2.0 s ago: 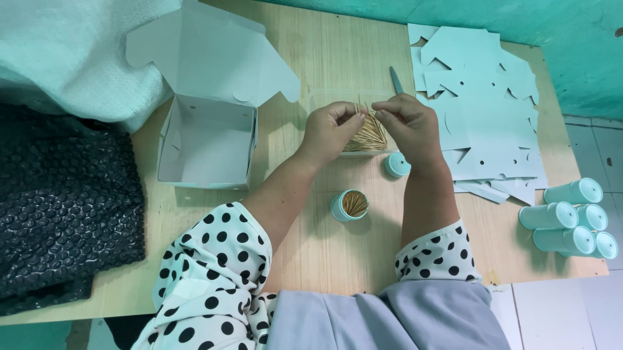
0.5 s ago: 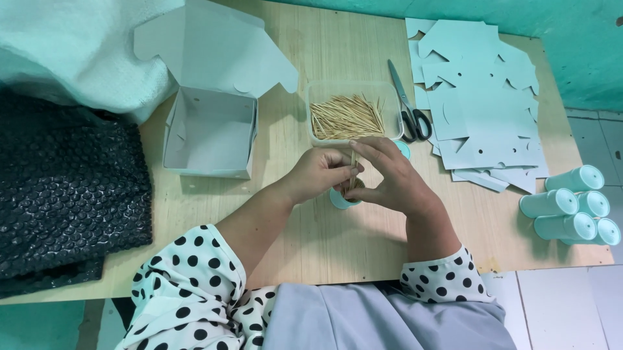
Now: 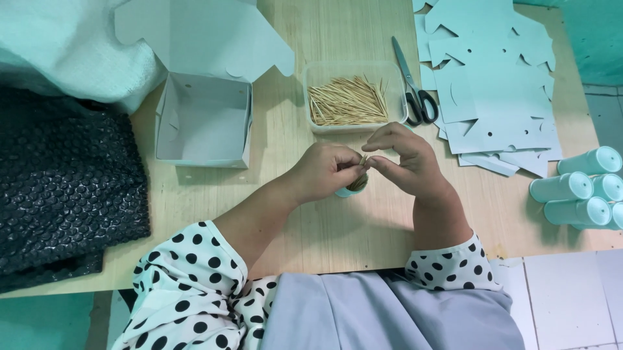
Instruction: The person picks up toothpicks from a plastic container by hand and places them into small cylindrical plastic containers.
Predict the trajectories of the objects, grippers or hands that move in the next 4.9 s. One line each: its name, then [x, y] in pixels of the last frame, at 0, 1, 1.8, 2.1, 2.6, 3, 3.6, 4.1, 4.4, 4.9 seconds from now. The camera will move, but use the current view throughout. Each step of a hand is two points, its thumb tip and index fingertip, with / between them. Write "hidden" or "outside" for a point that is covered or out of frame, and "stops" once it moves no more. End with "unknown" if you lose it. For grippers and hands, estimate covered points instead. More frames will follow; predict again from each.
small bunch of toothpicks: [363, 161] [354, 173] hidden hidden hidden hidden hidden hidden hidden hidden
left hand: [363, 167]/[365, 172] [346, 155]/[359, 157] [349, 171]/[356, 172] [349, 170]/[355, 173] [347, 166]/[354, 169] [345, 167]/[348, 170] [350, 140]/[357, 144] [346, 100]/[336, 112] [347, 98]/[335, 113] [345, 86]/[335, 103]
right hand: [367, 160]/[365, 148] [356, 170]/[356, 169] [380, 166]/[370, 166] [380, 168]/[374, 165] [377, 170]/[369, 169] [377, 171]/[368, 172] [381, 141]/[376, 137] [363, 103]/[365, 99] [362, 102]/[366, 99] [372, 87]/[371, 86]

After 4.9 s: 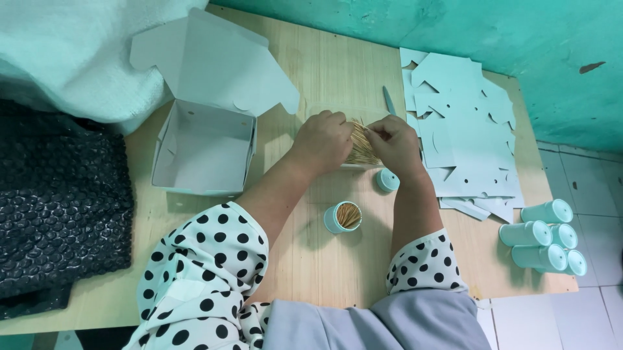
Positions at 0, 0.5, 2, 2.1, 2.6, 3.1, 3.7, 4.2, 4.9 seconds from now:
small bunch of toothpicks: [360, 127] [366, 123] [364, 129] [367, 129] [363, 134] [370, 153] [362, 210] [349, 217] hidden
left hand: [346, 130]/[335, 144] [363, 123]/[371, 127] [367, 141]/[371, 141] [367, 138]/[369, 139] [364, 135]/[363, 140] [363, 161]/[364, 164] [362, 213]/[362, 212] [344, 211]/[346, 207] [345, 222]/[346, 216]
right hand: [368, 132]/[368, 131] [365, 129]/[365, 131] [370, 130]/[367, 128] [366, 134]/[371, 116] [351, 157]/[365, 109] [377, 154]/[376, 137] [367, 205]/[366, 204] [349, 215]/[351, 215] [365, 215]/[357, 212]

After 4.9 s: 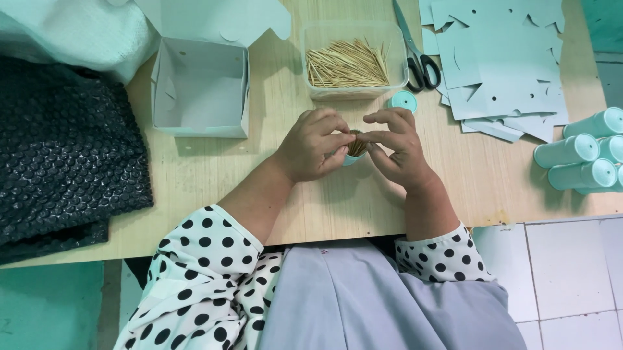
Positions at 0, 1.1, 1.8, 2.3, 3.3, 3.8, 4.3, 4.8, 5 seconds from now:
small bunch of toothpicks: hidden hidden [361, 52] [364, 41] [356, 40] [360, 51] [369, 75] [371, 128] [360, 133]
left hand: [348, 147]/[350, 142] [352, 60]/[336, 75] [346, 55]/[337, 69] [362, 53]/[365, 53] [358, 45]/[360, 49] [364, 57]/[362, 59] [367, 89]/[367, 90] [369, 133]/[373, 130] [366, 140]/[364, 137]
right hand: [370, 139]/[360, 136] [361, 69]/[366, 68] [366, 60]/[365, 56] [368, 40]/[364, 41] [348, 79]/outside [353, 77]/[354, 9] [370, 81]/[366, 62] [373, 119]/[372, 119] [365, 128]/[365, 129]

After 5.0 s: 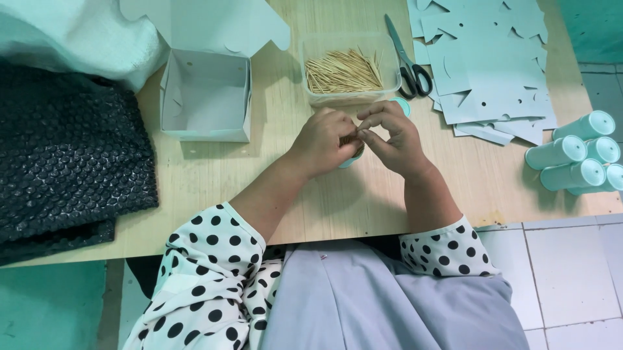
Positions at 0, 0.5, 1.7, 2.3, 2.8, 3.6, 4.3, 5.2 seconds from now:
small bunch of toothpicks: [356, 134] [346, 141] hidden hidden hidden hidden hidden hidden
left hand: [362, 141]/[360, 138] [337, 132]/[346, 129] [338, 136]/[348, 142] [339, 73]/[341, 74] [346, 71]/[337, 84] [345, 52]/[349, 50] [346, 43]/[352, 41] [356, 49]/[353, 50]
right hand: [360, 129]/[360, 129] [350, 140]/[352, 140] [375, 131]/[358, 135] [361, 64]/[362, 64] [362, 74]/[365, 74] [364, 57]/[362, 55] [348, 58]/[349, 50] [340, 88]/[343, 18]

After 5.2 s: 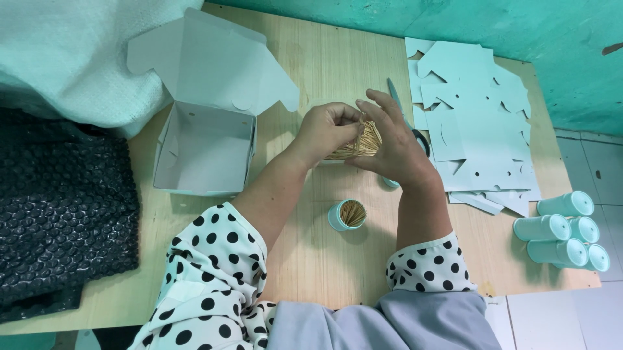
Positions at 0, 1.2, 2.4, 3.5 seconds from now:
small bunch of toothpicks: [358, 132] [372, 205] hidden hidden
left hand: [367, 126]/[363, 124] [370, 211]/[378, 208] [351, 152]/[365, 158] [339, 138]/[339, 148]
right hand: [347, 160]/[359, 101] [377, 202]/[376, 201] [368, 182]/[367, 181] [370, 134]/[367, 139]

